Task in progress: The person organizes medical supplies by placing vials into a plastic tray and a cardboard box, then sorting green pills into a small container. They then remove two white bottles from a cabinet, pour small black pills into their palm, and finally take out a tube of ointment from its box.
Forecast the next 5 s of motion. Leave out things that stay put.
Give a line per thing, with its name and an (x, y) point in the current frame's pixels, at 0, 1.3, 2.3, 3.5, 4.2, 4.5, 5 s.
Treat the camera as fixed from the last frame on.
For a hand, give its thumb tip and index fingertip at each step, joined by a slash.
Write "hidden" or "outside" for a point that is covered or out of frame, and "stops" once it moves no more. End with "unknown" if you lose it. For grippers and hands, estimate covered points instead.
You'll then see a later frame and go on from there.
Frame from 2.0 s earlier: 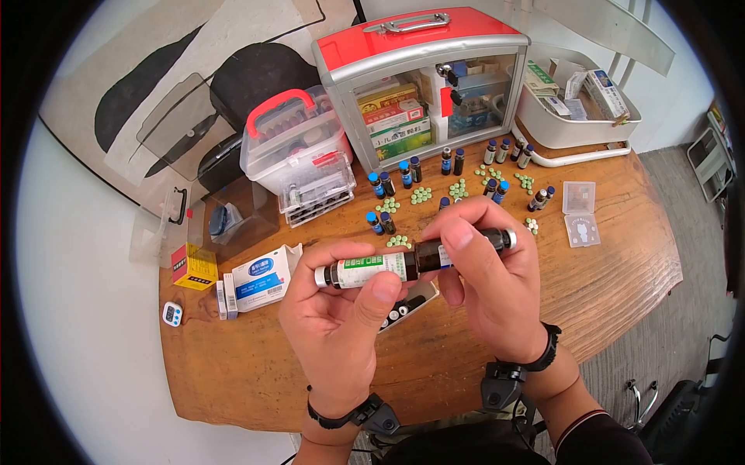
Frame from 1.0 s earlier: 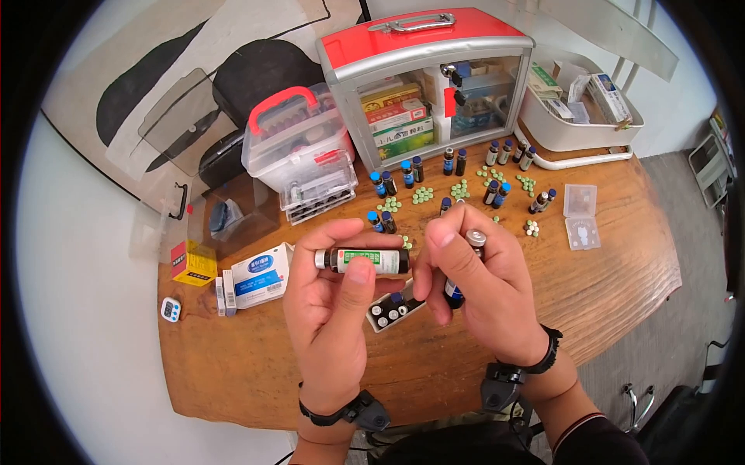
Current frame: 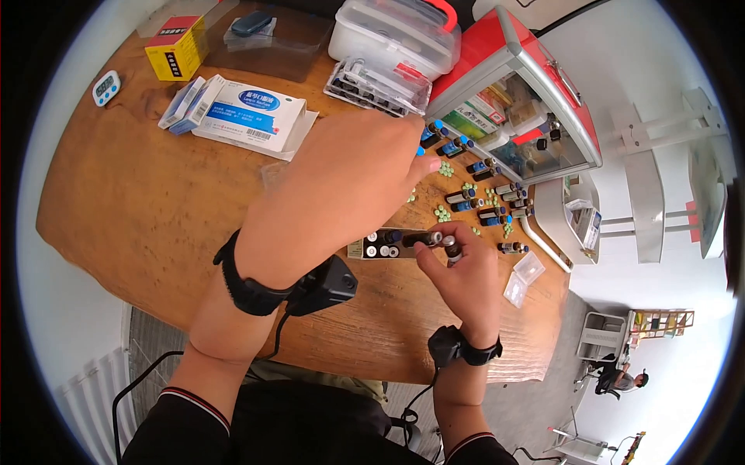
brown vial with white cap: (452, 248) (435, 240) hidden (422, 247) (399, 245) (388, 244) (401, 253)
small patterned cardboard box: (390, 244) (390, 244) (410, 241) (394, 245) (391, 250) stops
left hand: (432, 167)/(409, 140) (422, 190)/(401, 167) (419, 189)/(400, 167) (429, 193)/(419, 152) (351, 267)/(356, 228) (358, 270)/(361, 232) (366, 265)/(369, 223)
right hand: (422, 245)/(436, 235) (438, 237)/(447, 230) (381, 256)/(397, 243) (401, 265)/(434, 232) (411, 276)/(432, 236) (413, 276)/(432, 234) (397, 275)/(414, 244)

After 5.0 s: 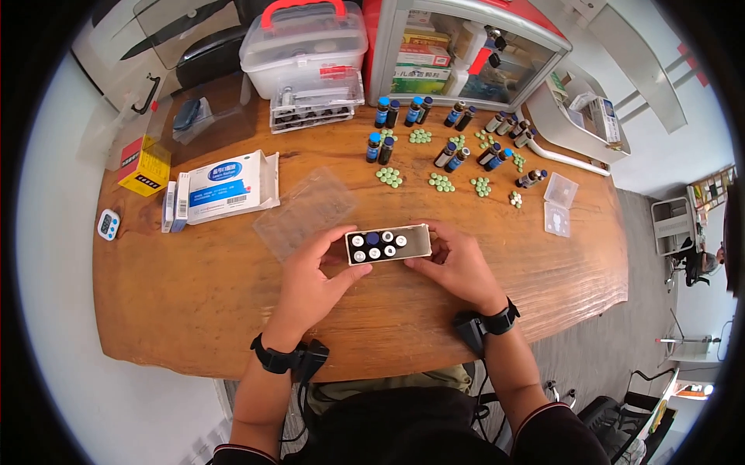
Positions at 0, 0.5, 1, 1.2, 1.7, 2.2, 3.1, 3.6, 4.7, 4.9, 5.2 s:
small patterned cardboard box: (388, 244) (387, 240) (387, 240) (387, 239) (387, 239) (386, 239) (383, 240) (385, 239) (389, 257) (370, 275) (191, 278)
bunch of small brown vials: (531, 179) (531, 179) (531, 179) (531, 179) (508, 185) (419, 232) (413, 234) (409, 239) (412, 254) (399, 265) (197, 254)
left hand: (368, 267)/(354, 228) (365, 262)/(352, 226) (367, 260)/(352, 226) (367, 260)/(352, 226) (365, 260)/(350, 224) (367, 262)/(349, 223) (367, 264)/(351, 224) (366, 262)/(351, 224) (372, 283)/(356, 240) (353, 304)/(332, 267) (193, 305)/(173, 289)
right hand: (409, 262)/(415, 224) (525, 192)/(529, 179) (536, 190)/(541, 165) (529, 188)/(535, 169) (506, 190)/(510, 177) (417, 243)/(419, 222) (411, 244)/(411, 222) (433, 243)/(431, 223) (410, 274)/(404, 239) (411, 279)/(404, 246) (412, 263)/(408, 239)

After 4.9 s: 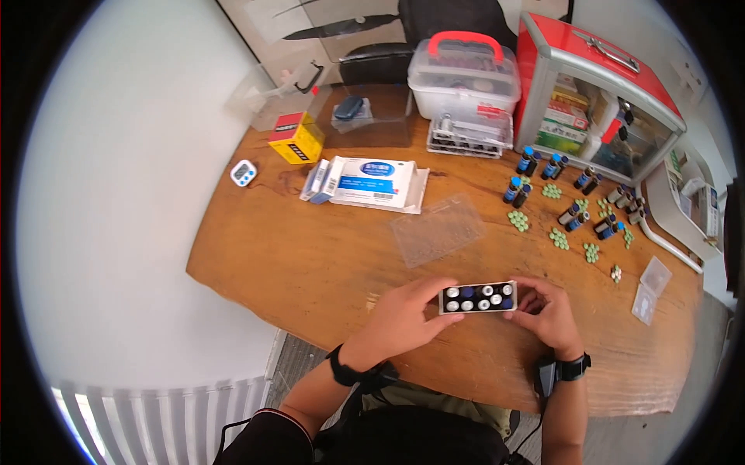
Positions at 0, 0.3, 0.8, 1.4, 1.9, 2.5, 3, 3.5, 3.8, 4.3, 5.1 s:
small patterned cardboard box: (477, 298) (321, 243) (273, 217) stops
bunch of small brown vials: (504, 298) (334, 227) (272, 200) hidden hidden hidden hidden hidden hidden hidden hidden
clear plastic tray with white strip: (471, 129) (471, 129) (471, 129) (471, 129) (474, 133) (509, 283) (527, 308) (526, 307) (526, 307) (526, 307) (614, 321)
clear six-slot plastic vial tray: (438, 230) (438, 230) (438, 230) (438, 230) (438, 230) (438, 230) (438, 230) (438, 230) (438, 230) (438, 230) (469, 246)
brown vial with blue label: (611, 230) (611, 230) (611, 230) (611, 230) (611, 230) (611, 230) (611, 230) (611, 230) (609, 232) (614, 303) (642, 338)
left hand: (455, 316)/(451, 279) (313, 266)/(298, 247) (267, 230)/(258, 225) (372, 152)/(367, 145) (440, 123)/(434, 131) (464, 282)/(461, 285) (497, 296)/(478, 303) (469, 269)/(456, 273) (447, 245)/(437, 248) (472, 281)/(466, 271) (448, 283)/(455, 257)
right hand: (508, 315)/(513, 284) (514, 301)/(518, 279) (519, 293)/(520, 280) (521, 291)/(520, 280) (526, 290)/(523, 280) (565, 269)/(562, 268) (582, 265)/(579, 264) (611, 227)/(623, 222) (615, 226)/(622, 227) (622, 278)/(619, 276) (637, 329)/(638, 334)

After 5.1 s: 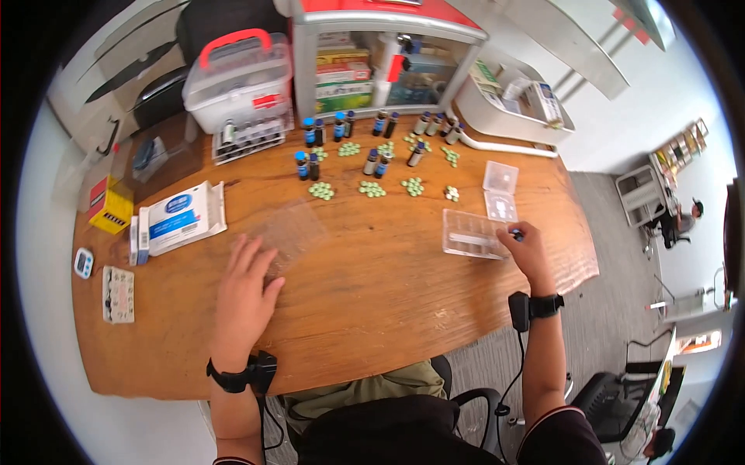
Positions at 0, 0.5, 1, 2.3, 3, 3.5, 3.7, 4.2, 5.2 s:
clear plastic tray with white strip: (475, 235) (459, 231) stops
clear six-slot plastic vial tray: (283, 237) (310, 248) stops
brown vial with blue label: (516, 235) (358, 230) (336, 234) stops
brown vial with blue label: (382, 167) (382, 167) (382, 167) (382, 167) (384, 165) (335, 239) stops
brown vial with blue label: (302, 166) (302, 166) (302, 166) (302, 166) (302, 166) (302, 166) (302, 166) (302, 166) (316, 210)
left hand: (275, 282)/(268, 254) (304, 287)/(279, 235) (299, 285)/(271, 235) (302, 283)/(282, 244) stops
right hand: (504, 230)/(509, 233) (363, 214)/(365, 210) (328, 226)/(321, 212) (344, 234)/(351, 221) (381, 162)/(392, 153) (325, 231)/(321, 216) (326, 241)/(319, 223) (330, 248)/(330, 240) (305, 200)/(301, 189)

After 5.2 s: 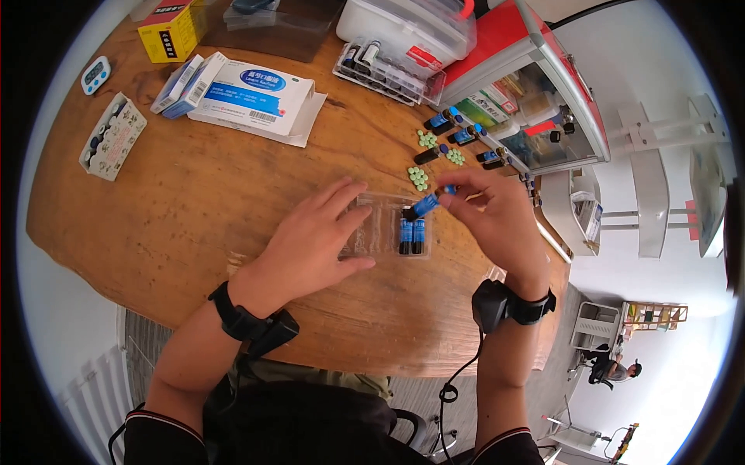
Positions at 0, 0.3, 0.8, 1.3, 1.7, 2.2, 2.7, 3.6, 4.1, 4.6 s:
brown vial with blue label: (427, 203) (397, 231) stops
brown vial with blue label: (440, 119) (440, 119) (440, 119) (440, 119) (441, 118) (445, 139) (384, 232) stops
brown vial with blue label: (464, 135) (464, 135) (464, 135) (464, 135) (464, 135) (464, 135) (464, 135) (464, 135) (468, 134) (385, 231)
left hand: (366, 262)/(364, 211) (365, 261)/(363, 211) (364, 260)/(363, 210) (366, 261)/(367, 210) (366, 259)/(367, 190) (363, 263)/(355, 171) (363, 262)/(355, 167) (366, 264)/(365, 174) (365, 265)/(362, 174) (356, 267)/(356, 171)
right hand: (444, 196)/(442, 181) (414, 216)/(404, 208) (405, 235)/(402, 223) (431, 197)/(432, 190) (457, 115)/(460, 104) (461, 152)/(467, 132) (400, 221)/(392, 205) (464, 166)/(466, 155) (475, 136)/(476, 123) (412, 234)/(407, 210)

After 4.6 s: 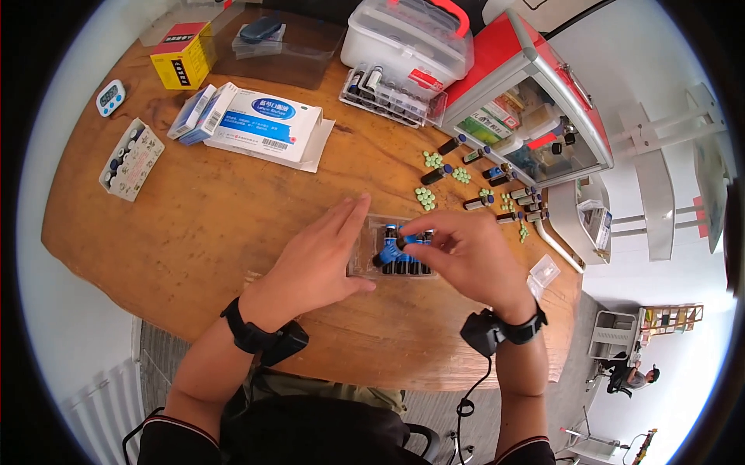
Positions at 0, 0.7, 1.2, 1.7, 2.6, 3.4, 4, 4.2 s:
clear six-slot plastic vial tray: (392, 246) (389, 246) (402, 249) (404, 250) (387, 252) (407, 256) (405, 256) (396, 250)
brown vial with blue label: (392, 250) (375, 249) (375, 251) (375, 251) (375, 251) (378, 251) (379, 252) (372, 248)
brown vial with blue label: (496, 171) (496, 171) (496, 171) (496, 171) (363, 250) (362, 251) (363, 251) (357, 247)
left hand: (367, 284)/(364, 194) (366, 283)/(366, 198) (368, 285)/(373, 201) (371, 284)/(371, 204) (364, 284)/(362, 199) (371, 290)/(383, 211) (372, 287)/(372, 202) (329, 236)/(330, 153)
right hand: (417, 252)/(411, 230) (388, 261)/(382, 243) (485, 200)/(485, 189) (508, 173)/(509, 163) (381, 245)/(373, 227) (507, 308)/(511, 300) (436, 262)/(441, 253) (434, 258)/(438, 257)

